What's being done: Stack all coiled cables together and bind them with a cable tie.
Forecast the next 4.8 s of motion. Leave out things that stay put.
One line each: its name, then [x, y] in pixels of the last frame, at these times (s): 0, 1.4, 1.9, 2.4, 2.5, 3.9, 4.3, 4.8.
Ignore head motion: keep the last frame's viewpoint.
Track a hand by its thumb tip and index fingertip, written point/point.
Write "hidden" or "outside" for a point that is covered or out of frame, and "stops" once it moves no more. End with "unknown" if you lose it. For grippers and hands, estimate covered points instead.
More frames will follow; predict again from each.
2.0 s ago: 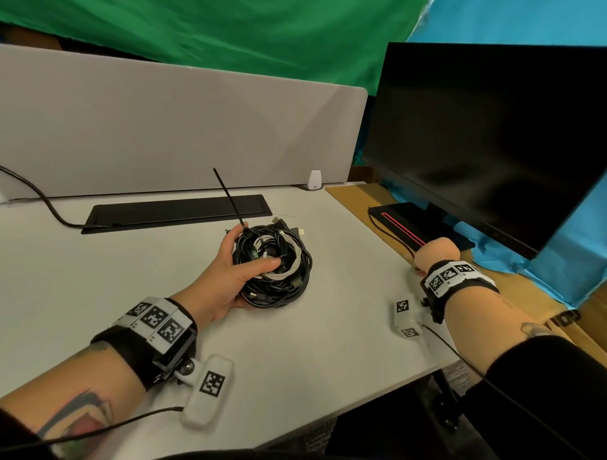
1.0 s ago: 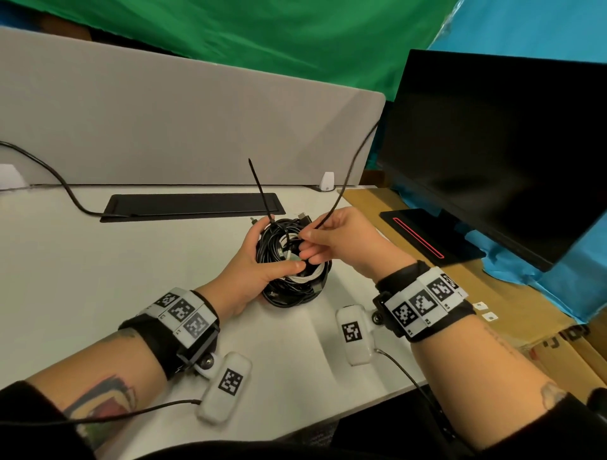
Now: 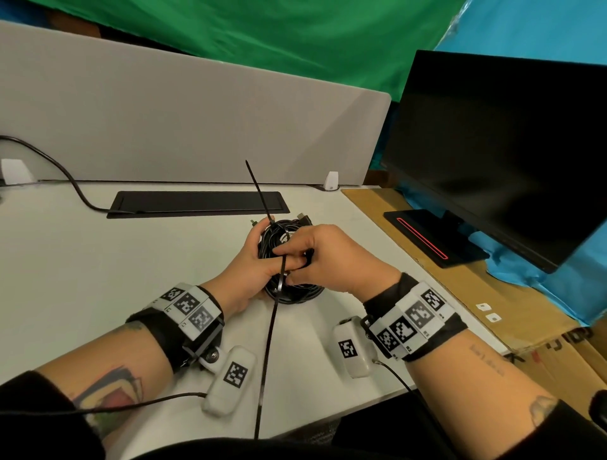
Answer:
black cable tie: [268, 346] [319, 176] [304, 190] [304, 204] [297, 209] [293, 268] [293, 281] [286, 284]
left hand: [303, 263]/[276, 217] [307, 266]/[278, 219] [305, 260]/[276, 217] [300, 244]/[276, 223] [297, 236]/[278, 219] [294, 254]/[267, 225] [299, 262]/[276, 222] [297, 261]/[272, 222]
right hand: [289, 277]/[274, 255] [298, 234]/[306, 227] [287, 239]/[301, 249] [289, 212]/[296, 233] [288, 216]/[289, 227] [311, 252]/[290, 256] [289, 307]/[294, 296] [280, 317]/[287, 308]

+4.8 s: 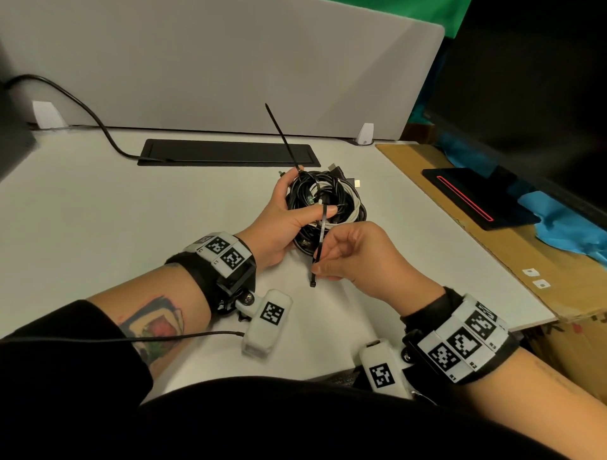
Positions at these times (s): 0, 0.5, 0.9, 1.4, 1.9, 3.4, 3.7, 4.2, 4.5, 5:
bundle of coiled black and white cables: [325, 209] [327, 208] [325, 210] [321, 207] [320, 206] [311, 211] [302, 207] [303, 205] [309, 210] [275, 180]
black cable tie: [322, 235] [322, 235] [319, 236] [320, 236] [319, 237] [336, 224] [328, 223] [325, 221] [331, 216] [294, 237]
left hand: [334, 212]/[306, 172] [333, 217]/[307, 172] [330, 217]/[307, 173] [332, 213]/[302, 169] [329, 217]/[303, 164] [320, 204]/[291, 175] [310, 194]/[281, 170] [309, 197]/[279, 170] [316, 207]/[288, 175] [292, 192]/[265, 126]
right hand: [315, 268]/[322, 260] [314, 273]/[322, 268] [314, 271]/[321, 274] [313, 271]/[323, 269] [314, 270]/[320, 280] [360, 211]/[371, 190] [349, 249]/[345, 230] [357, 231]/[343, 226] [355, 199]/[341, 194] [342, 170]/[337, 185]

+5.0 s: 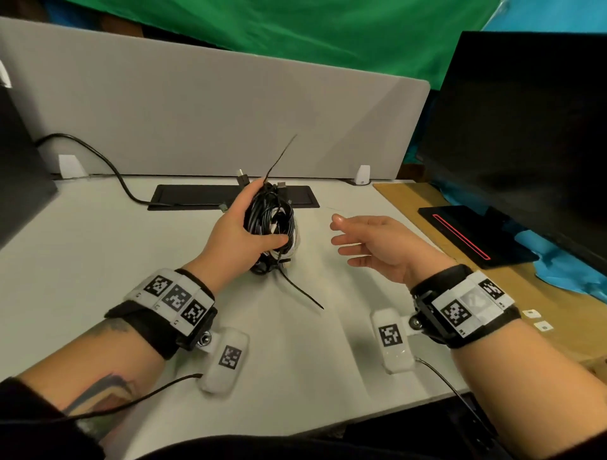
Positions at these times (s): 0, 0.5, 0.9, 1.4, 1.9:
bundle of coiled black and white cables: [271, 226] [270, 243] [259, 244] [248, 239] [251, 248]
black cable tie: [289, 280] [272, 253] [248, 217] [240, 180] hidden
left hand: [287, 237]/[262, 177] [278, 226]/[268, 193] [254, 226]/[262, 245] [194, 205]/[209, 267] [233, 233]/[210, 266]
right hand: [334, 217]/[331, 229] [293, 223]/[296, 209] [273, 283]/[261, 211] [256, 220]/[257, 227] [270, 218]/[258, 246]

